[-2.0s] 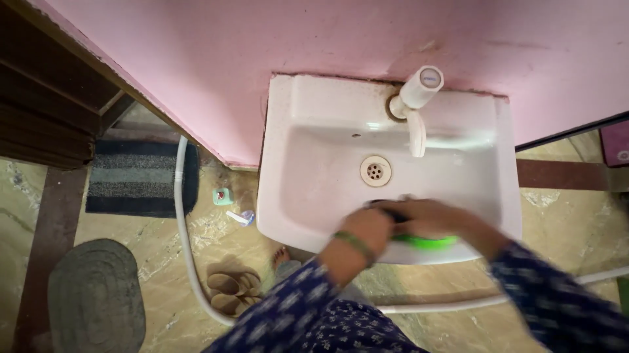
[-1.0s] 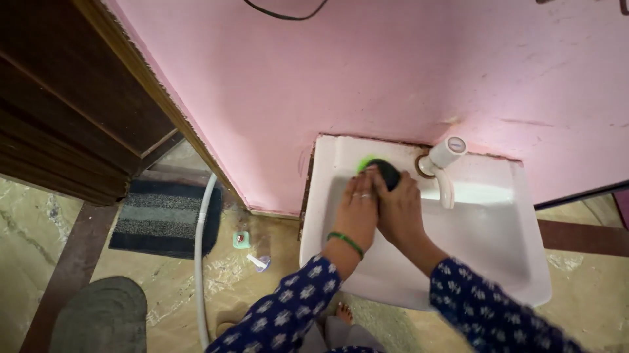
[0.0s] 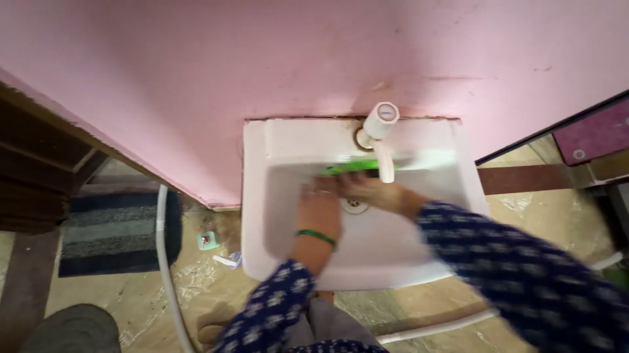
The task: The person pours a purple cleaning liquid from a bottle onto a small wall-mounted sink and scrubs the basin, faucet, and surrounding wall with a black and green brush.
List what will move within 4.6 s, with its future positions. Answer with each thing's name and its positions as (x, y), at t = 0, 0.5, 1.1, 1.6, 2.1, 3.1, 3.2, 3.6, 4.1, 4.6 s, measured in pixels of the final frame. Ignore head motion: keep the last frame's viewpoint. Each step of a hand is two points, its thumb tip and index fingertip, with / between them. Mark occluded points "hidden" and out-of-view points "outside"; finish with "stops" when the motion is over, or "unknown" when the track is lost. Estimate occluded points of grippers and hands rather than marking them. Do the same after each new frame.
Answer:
black and green scrub brush: (354, 171) (328, 170) (414, 197) (421, 213) (436, 235) (430, 179) (417, 170) (386, 164) (399, 192) (409, 183)
left hand: (332, 207)/(328, 176) (319, 204)/(309, 191) (374, 219)/(366, 199) (391, 246)/(393, 216) (428, 289)/(412, 241) (346, 151)/(403, 155) (347, 147)/(407, 146) (339, 151)/(384, 148) (361, 145)/(394, 147) (369, 142)/(396, 146)
right hand: (362, 186)/(334, 182) (329, 190)/(303, 180) (406, 210)/(401, 184) (408, 225)/(404, 199) (434, 256)/(413, 227) (413, 193)/(420, 150) (404, 195)/(401, 154) (377, 185)/(374, 154) (397, 215)/(380, 174) (401, 165)/(393, 157)

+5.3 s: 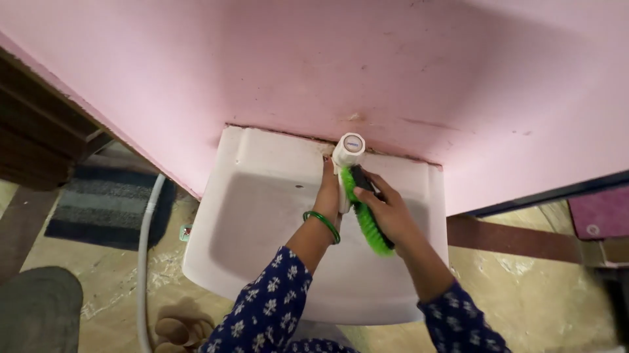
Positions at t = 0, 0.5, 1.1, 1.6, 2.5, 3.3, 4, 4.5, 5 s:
black and green scrub brush: (370, 210) (372, 206) (351, 186) (344, 210) (363, 206) (375, 227) (362, 205) (363, 192) (369, 187)
left hand: (326, 160)/(354, 163) (323, 160)/(374, 169) (327, 157)/(363, 164) (315, 150)/(366, 166) (346, 166)/(371, 165) (344, 167)/(361, 172) (337, 176)/(346, 186) (326, 162)/(350, 167) (326, 154)/(345, 170)
right hand: (360, 196)/(358, 182) (355, 219)/(371, 178) (335, 207)/(345, 165) (331, 227)/(330, 180) (351, 195)/(365, 168) (370, 195)/(362, 201) (352, 185)/(351, 182) (347, 168)/(354, 161) (351, 160)/(355, 167)

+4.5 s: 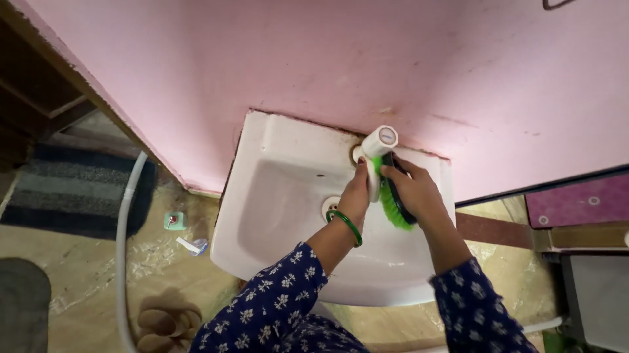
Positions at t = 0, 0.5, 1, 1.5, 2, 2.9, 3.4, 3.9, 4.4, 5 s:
black and green scrub brush: (395, 192) (400, 188) (397, 187) (399, 191) (388, 192) (376, 181) (396, 162) (404, 170) (397, 200) (378, 172)
left hand: (359, 163)/(377, 169) (363, 155)/(370, 171) (361, 155)/(375, 172) (359, 153)/(376, 166) (337, 157)/(390, 168) (350, 159)/(376, 163) (375, 130)/(390, 128) (372, 129)/(397, 137) (370, 166)/(372, 147) (334, 173)/(384, 171)
right hand: (383, 170)/(384, 163) (385, 162)/(384, 169) (387, 162)/(383, 174) (388, 170)/(388, 172) (371, 208)/(385, 164) (361, 214)/(359, 163) (391, 172)/(411, 117) (408, 154)/(408, 135) (399, 179)/(395, 164) (372, 201)/(368, 148)

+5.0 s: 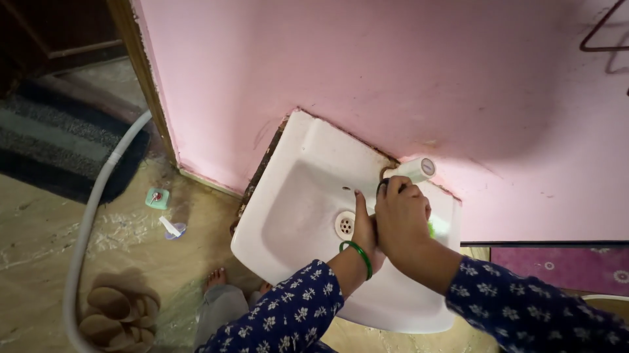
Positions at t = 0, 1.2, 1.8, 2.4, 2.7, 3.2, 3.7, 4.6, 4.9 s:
black and green scrub brush: (401, 201) (424, 242) (416, 222) (398, 175) (392, 176) (387, 165) (388, 195) (407, 229) (415, 223)
white plastic faucet: (409, 174) (409, 174) (409, 174) (409, 174) (409, 174) (409, 174) (409, 174) (409, 174) (428, 193)
left hand: (356, 192)/(401, 201) (382, 185)/(393, 194) (362, 190)/(385, 199) (341, 194)/(353, 190) (340, 194)/(352, 192) (343, 192)/(356, 190) (357, 187)/(370, 184) (392, 192)/(381, 179) (399, 221)/(385, 184)
right hand: (388, 228)/(396, 176) (418, 232)/(405, 212) (397, 250)/(413, 204) (383, 198)/(398, 166) (380, 197)/(395, 170) (373, 198)/(389, 167) (375, 220)/(384, 183) (393, 237)/(410, 196) (396, 235)/(410, 192)

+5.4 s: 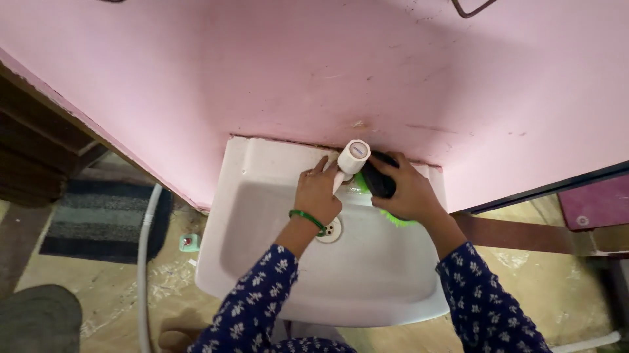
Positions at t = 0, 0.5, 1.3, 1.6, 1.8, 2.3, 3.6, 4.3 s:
black and green scrub brush: (384, 184) (357, 207) (377, 183) (373, 212) (416, 204) (344, 165) (346, 168) (371, 195)
white plastic faucet: (348, 165) (356, 165) (353, 166) (352, 164) (358, 166) (357, 152) stops
left hand: (330, 193)/(334, 160) (325, 196)/(339, 165) (326, 193)/(342, 165) (338, 196)/(341, 162) (362, 199)/(337, 163) (330, 219)/(327, 208) (340, 164)/(336, 148) (376, 203)/(357, 159)
right hand: (374, 200)/(371, 153) (345, 213)/(374, 175) (354, 198)/(380, 156) (358, 226)/(374, 180) (395, 214)/(419, 165) (331, 196)/(342, 166) (336, 176)/(329, 163) (359, 209)/(354, 171)

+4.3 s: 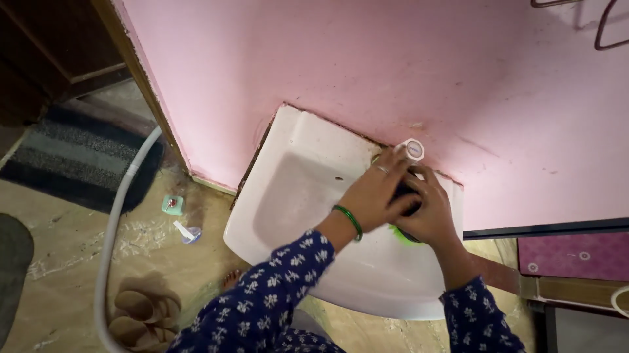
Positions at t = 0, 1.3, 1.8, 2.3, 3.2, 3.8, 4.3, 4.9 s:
black and green scrub brush: (409, 202) (423, 194) (410, 188) (401, 189) (415, 193) (418, 191) (405, 188) (462, 238)
white plastic faucet: (409, 152) (409, 152) (409, 152) (409, 152) (409, 152) (384, 174) (369, 168) (353, 168)
left hand: (413, 211)/(405, 162) (406, 186)/(396, 170) (378, 199)/(397, 181) (375, 196)/(384, 169) (387, 205)/(400, 187) (395, 206)/(397, 217) (373, 200)/(365, 211) (424, 244)/(454, 216)
right hand: (390, 212)/(397, 173) (411, 168)/(406, 176) (401, 217)/(405, 174) (390, 211)/(399, 169) (399, 219)/(414, 181) (410, 207)/(440, 181) (397, 209)/(422, 173) (438, 244)/(454, 215)

